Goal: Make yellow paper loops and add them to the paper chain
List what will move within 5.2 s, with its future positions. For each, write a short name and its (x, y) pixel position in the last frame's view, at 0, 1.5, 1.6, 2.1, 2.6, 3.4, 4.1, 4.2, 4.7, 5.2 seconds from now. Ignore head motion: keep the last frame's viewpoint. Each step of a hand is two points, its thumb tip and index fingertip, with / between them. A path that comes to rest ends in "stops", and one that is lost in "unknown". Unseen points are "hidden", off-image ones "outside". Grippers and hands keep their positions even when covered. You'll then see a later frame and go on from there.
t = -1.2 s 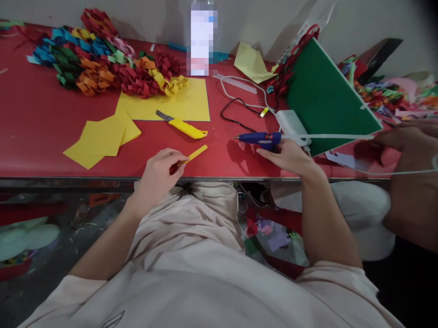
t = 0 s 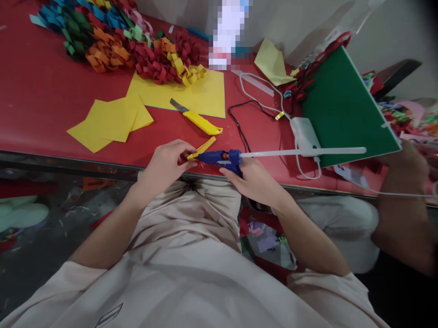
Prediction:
narrow folded yellow paper strip: (202, 149) (202, 152) (202, 156) (201, 159) (200, 159) (201, 159) (200, 159) (201, 159) (202, 162) (198, 161)
blue hot glue gun: (222, 159) (269, 148) stops
left hand: (197, 161)/(197, 154) (193, 161)/(195, 156) (192, 162)/(194, 157) (190, 162)/(193, 155) (189, 161)/(195, 160) (184, 158)/(189, 157) (182, 164)/(193, 159) (185, 171)/(194, 158) (185, 174)/(197, 164) (188, 161)/(195, 158)
right hand: (221, 167)/(226, 171) (261, 156)/(258, 154) (263, 156)/(261, 154) (234, 168)/(227, 160) (220, 160)/(214, 160) (223, 160)/(214, 159) (225, 166)/(214, 161) (220, 171)/(213, 162) (219, 176)/(214, 161) (213, 161)/(207, 159)

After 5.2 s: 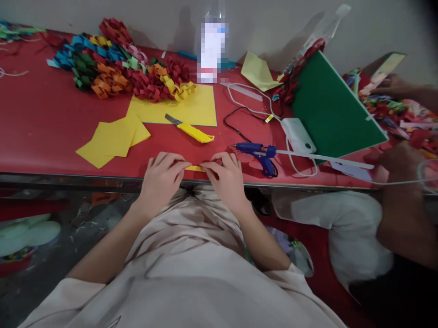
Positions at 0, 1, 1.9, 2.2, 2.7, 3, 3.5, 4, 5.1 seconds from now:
narrow folded yellow paper strip: (194, 168) (196, 166) (200, 176) (216, 150) (218, 124) stops
small yellow paper sheet: (115, 138) (115, 138) (115, 138) (115, 138) (117, 135) (113, 134) (116, 134) (120, 145) (171, 160)
small yellow paper sheet: (94, 154) (94, 154) (94, 154) (94, 154) (94, 154) (90, 146) (92, 140) (99, 152) (95, 154)
small yellow paper sheet: (139, 130) (139, 130) (139, 130) (139, 130) (139, 130) (138, 134) (138, 136) (144, 144) (128, 148)
left hand: (183, 168)/(190, 165) (177, 185)/(188, 168) (168, 176)/(176, 155) (160, 168)/(166, 166) (133, 151)/(134, 138) (129, 151)/(131, 137) (121, 150)/(125, 153) (124, 166)/(128, 149) (153, 163)/(143, 154)
right hand: (207, 167)/(202, 165) (209, 183)/(203, 167) (210, 181)/(208, 172) (217, 164)/(217, 155) (219, 138)/(212, 127) (208, 160)/(212, 168) (214, 168)/(222, 187) (208, 174)/(215, 189) (199, 162)/(197, 148)

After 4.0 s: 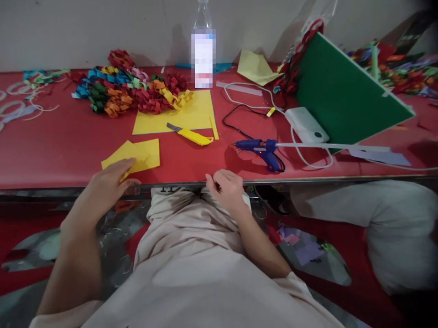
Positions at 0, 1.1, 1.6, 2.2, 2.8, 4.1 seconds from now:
small yellow paper sheet: (128, 157) (166, 165) (191, 168) (190, 170) (189, 169) (182, 175)
small yellow paper sheet: (148, 153) (129, 159) stops
left hand: (132, 175)/(135, 160) (151, 170)/(143, 162) (167, 207)/(158, 200) (178, 204)/(170, 203) (193, 204)/(187, 207) (164, 184)/(162, 180)
right hand: (208, 175)/(216, 190) (192, 164)/(191, 152) (203, 162)/(205, 158) (203, 165)/(204, 161) (203, 163)/(203, 153) (200, 170)/(204, 165)

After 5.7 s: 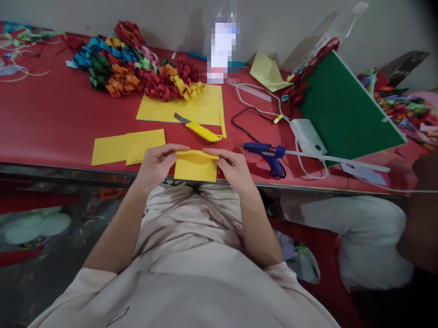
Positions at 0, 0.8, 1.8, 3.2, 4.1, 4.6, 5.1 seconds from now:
small yellow paper sheet: (196, 166) (198, 168) (201, 162) (199, 155) (198, 157) (199, 160) (199, 168)
left hand: (182, 152)/(186, 151) (194, 157)/(191, 154) (194, 174)/(191, 153) (197, 158)/(183, 133) (196, 155)/(193, 153) (198, 158)/(194, 155) (200, 163)/(197, 159)
right hand: (214, 156)/(205, 150) (204, 155)/(201, 154) (209, 151)/(206, 151) (207, 154)/(211, 141) (206, 157)/(206, 150) (203, 155)/(204, 155) (201, 160)/(200, 161)

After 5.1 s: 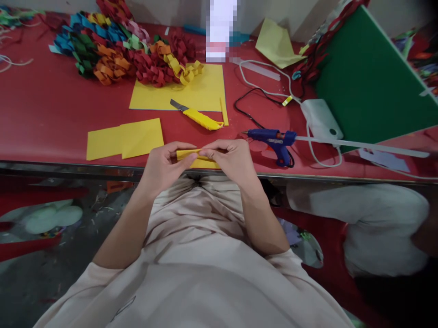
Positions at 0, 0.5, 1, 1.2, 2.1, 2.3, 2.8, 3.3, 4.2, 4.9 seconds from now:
small yellow paper sheet: (198, 159) (195, 152) (195, 153) (195, 155) (194, 148) (194, 152) (194, 152) (194, 159) (197, 152) (197, 150)
left hand: (198, 154)/(196, 150) (186, 141)/(184, 145) (191, 152)/(189, 146) (193, 163)/(191, 152) (192, 149)/(188, 145) (186, 150)/(189, 143) (192, 151)/(189, 141) (195, 153)/(194, 156) (188, 147)/(191, 148) (190, 142)/(193, 140)
right hand: (200, 151)/(198, 152) (209, 143)/(204, 142) (206, 148)/(200, 144) (212, 151)/(202, 151) (198, 155)/(199, 143) (203, 153)/(196, 144) (202, 154)/(197, 147) (200, 154)/(197, 156) (210, 144)/(203, 147) (204, 149)/(197, 142)

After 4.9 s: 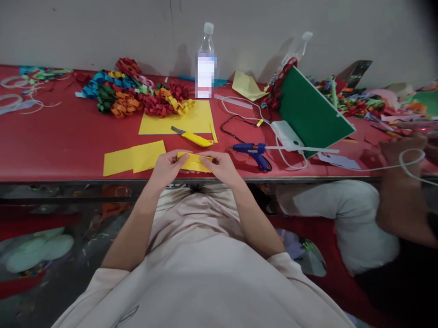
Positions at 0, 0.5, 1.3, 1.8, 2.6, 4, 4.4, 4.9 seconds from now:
left hand: (190, 156)/(192, 155) (193, 157)/(192, 155) (194, 163)/(192, 164) (186, 160)/(192, 160) (193, 159)/(190, 155) (196, 160)/(194, 161) (198, 162)/(194, 161) (192, 165)/(196, 165)
right hand: (200, 160)/(195, 157) (201, 159)/(195, 157) (196, 163)/(195, 164) (202, 158)/(197, 159) (201, 162)/(199, 157) (204, 166)/(198, 162) (199, 162)/(198, 162) (205, 164)/(198, 167)

